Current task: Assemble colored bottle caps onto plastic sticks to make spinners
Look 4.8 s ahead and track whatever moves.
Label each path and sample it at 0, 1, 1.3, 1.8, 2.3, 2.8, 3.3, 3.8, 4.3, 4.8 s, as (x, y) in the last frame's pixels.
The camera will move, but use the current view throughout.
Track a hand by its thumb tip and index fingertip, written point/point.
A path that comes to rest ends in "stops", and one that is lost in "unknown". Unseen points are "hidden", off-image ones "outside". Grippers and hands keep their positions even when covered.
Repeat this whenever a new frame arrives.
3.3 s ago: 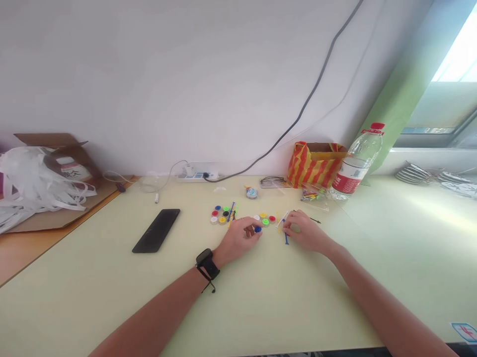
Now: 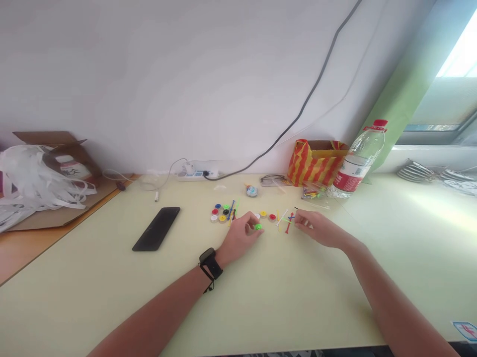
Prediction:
green cap: (258, 227) (263, 228) (264, 230) (266, 233) hidden hidden hidden (312, 232) stops
green stick: hidden (257, 232) (256, 234) (257, 234) hidden hidden hidden (305, 227) stops
white cap: (257, 215) (257, 215) (257, 215) (257, 215) (259, 221) (260, 228) (258, 224) (263, 225) (262, 229) (264, 231)
white stick: (282, 217) (282, 217) (282, 217) (282, 217) (282, 217) (282, 217) (280, 216) (256, 225) (255, 232) (256, 232)
left hand: (264, 231)/(261, 226) (269, 233)/(271, 228) (269, 235)/(271, 230) (271, 237)/(269, 226) (260, 230)/(266, 216) (263, 232)/(267, 228) (263, 228)/(262, 224) (269, 232)/(268, 222) (269, 231)/(269, 230) (270, 233)/(267, 221)
right hand: (298, 226)/(299, 230) (271, 230)/(265, 227) (271, 233)/(266, 230) (272, 237)/(266, 236) (308, 231)/(310, 231) (287, 219)/(283, 218) (285, 213)/(281, 215) (273, 225)/(265, 224) (271, 231)/(264, 230) (274, 232)/(265, 236)

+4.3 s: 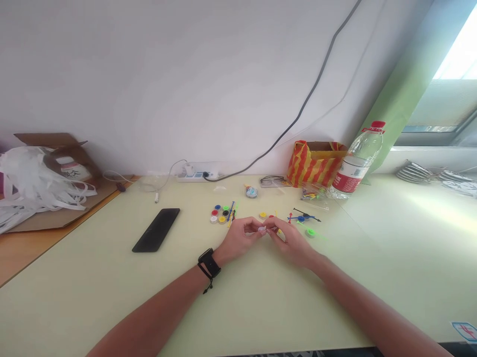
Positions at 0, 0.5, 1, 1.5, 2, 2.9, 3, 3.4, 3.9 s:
white cap: (262, 230) (263, 232) (314, 218) (314, 221) stops
white stick: (254, 233) (255, 233) (281, 229) (303, 226) (323, 222) stops
yellow cap: (263, 215) (263, 215) (263, 215) (262, 228) (256, 231) (262, 227) (262, 229) (261, 229) (293, 210)
yellow stick: (278, 226) (278, 226) (278, 226) (277, 225) (277, 224) (256, 232) (255, 233) (254, 233) (299, 212)
left hand: (269, 232)/(268, 232) (269, 234)/(266, 222) (263, 234)/(265, 215) (261, 231)/(270, 225) (261, 232)/(263, 230) (269, 232)/(270, 228) (269, 233)/(270, 228) (269, 233)/(268, 230) (269, 233)/(269, 223)
right hand: (271, 232)/(264, 231) (273, 233)/(264, 237) (314, 218)/(315, 222) (289, 221)/(283, 220) (282, 224)/(281, 228) (272, 230)/(267, 230) (272, 230)/(267, 231) (271, 235)/(263, 233) (292, 212)/(290, 210)

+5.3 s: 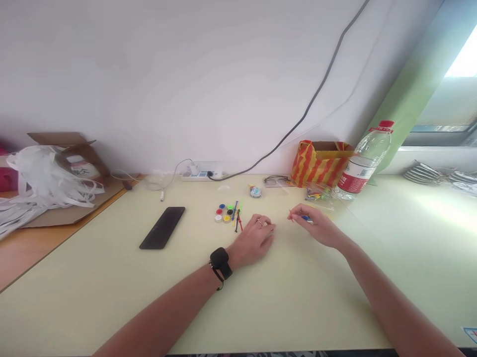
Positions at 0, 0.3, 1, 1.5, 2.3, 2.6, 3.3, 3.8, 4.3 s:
blue cap: (305, 217) (305, 217) (305, 217) (305, 217) (290, 219) (282, 221) (260, 229) stops
blue stick: hidden hidden hidden hidden (282, 218) (274, 220) (253, 225) stops
red stick: (291, 218) (281, 214) (275, 228) (274, 230) (279, 236) (268, 235) (263, 234) stops
black cap-and-stick spinner: (311, 216) (311, 216) (311, 216) (311, 216) (294, 218) (289, 220) (274, 227) stops
clear plastic bag: hidden hidden hidden hidden hidden hidden (273, 190) (266, 183) (262, 184)
left hand: (274, 238)/(280, 230) (270, 234)/(274, 226) (276, 234)/(276, 227) (275, 234)/(276, 231) (274, 239)/(276, 223) (276, 239)/(276, 219) (259, 206)/(255, 193) (265, 172)/(264, 175) (263, 171)/(264, 180)
right hand: (294, 216)/(292, 221) (290, 214)/(290, 222) (275, 229)/(275, 228) (275, 232)/(275, 233) (290, 224)/(284, 214) (276, 231)/(269, 219) (288, 178)/(285, 177) (281, 174)/(275, 175) (267, 181)/(262, 181)

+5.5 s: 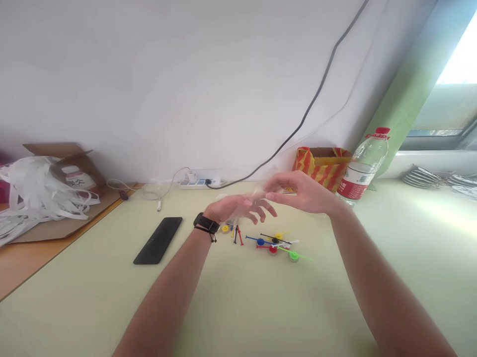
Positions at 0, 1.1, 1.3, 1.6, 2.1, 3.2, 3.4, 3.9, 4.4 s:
yellow cap: (279, 236) (279, 236) (279, 236) (279, 236) (282, 236) (284, 176) (272, 182) (256, 197) (242, 211)
yellow stick: hidden hidden hidden hidden hidden (279, 185) (266, 188) (252, 203) (238, 219)
black cap-and-stick spinner: (275, 240) (275, 240) (275, 240) (275, 240) (277, 234) (289, 168) (275, 172) (254, 211) (246, 202)
clear plastic bag: (253, 206) (258, 221) (258, 221) (251, 211) (235, 205) (242, 210) (250, 209) (253, 210) (241, 206)
left hand: (255, 206)/(277, 204) (280, 235)/(298, 216) (279, 241)/(295, 223) (258, 223)/(269, 211) (240, 203)/(251, 195) (250, 207)/(263, 198) (255, 207)/(269, 196) (256, 206)/(273, 195) (241, 196)/(260, 183)
right hand: (269, 198)/(264, 194) (282, 264)/(261, 238) (281, 259)/(268, 241) (277, 212)/(267, 208) (277, 239)/(272, 237) (294, 168)/(293, 169) (281, 170)/(281, 172) (270, 177)/(273, 181) (264, 227)/(265, 226)

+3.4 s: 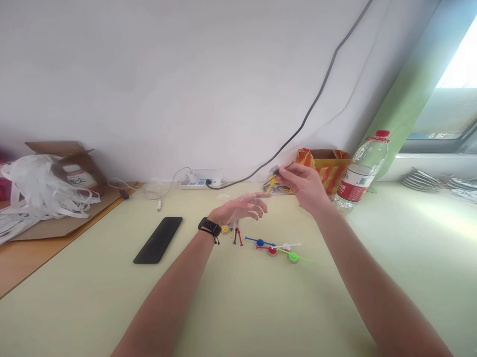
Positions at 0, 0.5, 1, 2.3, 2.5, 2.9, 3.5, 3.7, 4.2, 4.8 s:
blue cap: (260, 243) (260, 243) (260, 243) (258, 201) (256, 215) (255, 213) (257, 222) (258, 223) (246, 213) (256, 220)
blue stick: (252, 239) (252, 239) (252, 239) (261, 194) (253, 222) (252, 220) (252, 228) stops
green cap: (293, 257) (293, 257) (293, 257) (293, 257) (293, 257) (293, 257) (293, 257) (293, 257) (294, 254) (267, 182)
green stick: (303, 259) (303, 259) (303, 259) (303, 259) (303, 259) (303, 259) (303, 259) (303, 259) (285, 250) (273, 179)
white cap: (287, 247) (287, 247) (287, 247) (287, 247) (287, 247) (282, 217) (275, 195) (268, 198) hidden hidden
white stick: (296, 245) (296, 245) (296, 245) (296, 245) (296, 245) (276, 217) (284, 187) (277, 196) (249, 197) (260, 204)
yellow cap: (273, 182) (257, 197) (243, 211) (263, 212) (262, 213) hidden hidden hidden hidden hidden
yellow stick: (267, 188) (253, 204) (239, 219) hidden hidden hidden hidden hidden hidden hidden
red cap: (272, 251) (272, 251) (272, 251) (251, 216) hidden hidden hidden hidden hidden hidden
red stick: (263, 249) (263, 249) (263, 249) hidden hidden hidden hidden hidden (236, 217) hidden
black cap-and-stick spinner: (277, 173) (255, 211) (247, 202) (258, 206) (260, 207) (259, 206) (261, 216) (262, 216) hidden hidden
clear plastic bag: (251, 209) (253, 210) (242, 206) (256, 208) (257, 208) (255, 207) (258, 213) (259, 213) (243, 207) (256, 211)
left hand: (255, 208)/(270, 197) (256, 206)/(274, 195) (242, 196)/(261, 184) (255, 208)/(274, 191) (254, 207)/(272, 189) (253, 207)/(272, 189) (257, 214)/(277, 203) (256, 215)/(276, 204) (241, 202)/(262, 186) (250, 211)/(273, 196)
right hand: (282, 171)/(282, 173) (272, 178)/(273, 182) (264, 227)/(265, 226) (267, 180)/(271, 184) (276, 177)/(277, 183) (287, 219)/(287, 217) (282, 190)/(284, 194) (269, 196)/(268, 196) (291, 259)/(287, 250) (274, 173)/(273, 176)

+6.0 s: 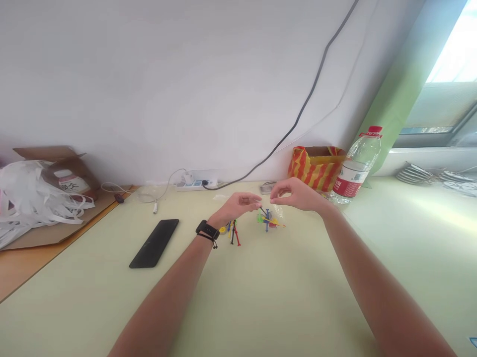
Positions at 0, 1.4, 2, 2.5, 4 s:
blue cap: (267, 220) (254, 211) (255, 202) (256, 203) hidden
blue stick: (267, 227) (252, 217) (251, 208) (254, 209) (255, 214)
green cap: (261, 217) (248, 209) (247, 201) (249, 202) (250, 204)
yellow cap: (274, 221) (261, 212) hidden hidden hidden
yellow stick: (280, 224) (266, 216) (263, 209) (265, 208) (267, 213)
black cap-and-stick spinner: (267, 214) (257, 205) (255, 198) (257, 199) (262, 203)
clear plastic bag: (269, 214) (257, 203) (256, 197) (257, 197) (259, 201)
left hand: (261, 207)/(263, 201) (246, 188)/(249, 188) (247, 188)/(248, 186) (248, 188)/(248, 185) (258, 190)/(258, 194)
right hand: (272, 204)/(273, 203) (271, 185)/(271, 186) (268, 185)/(268, 183) (268, 187)/(267, 180) (263, 191)/(264, 195)

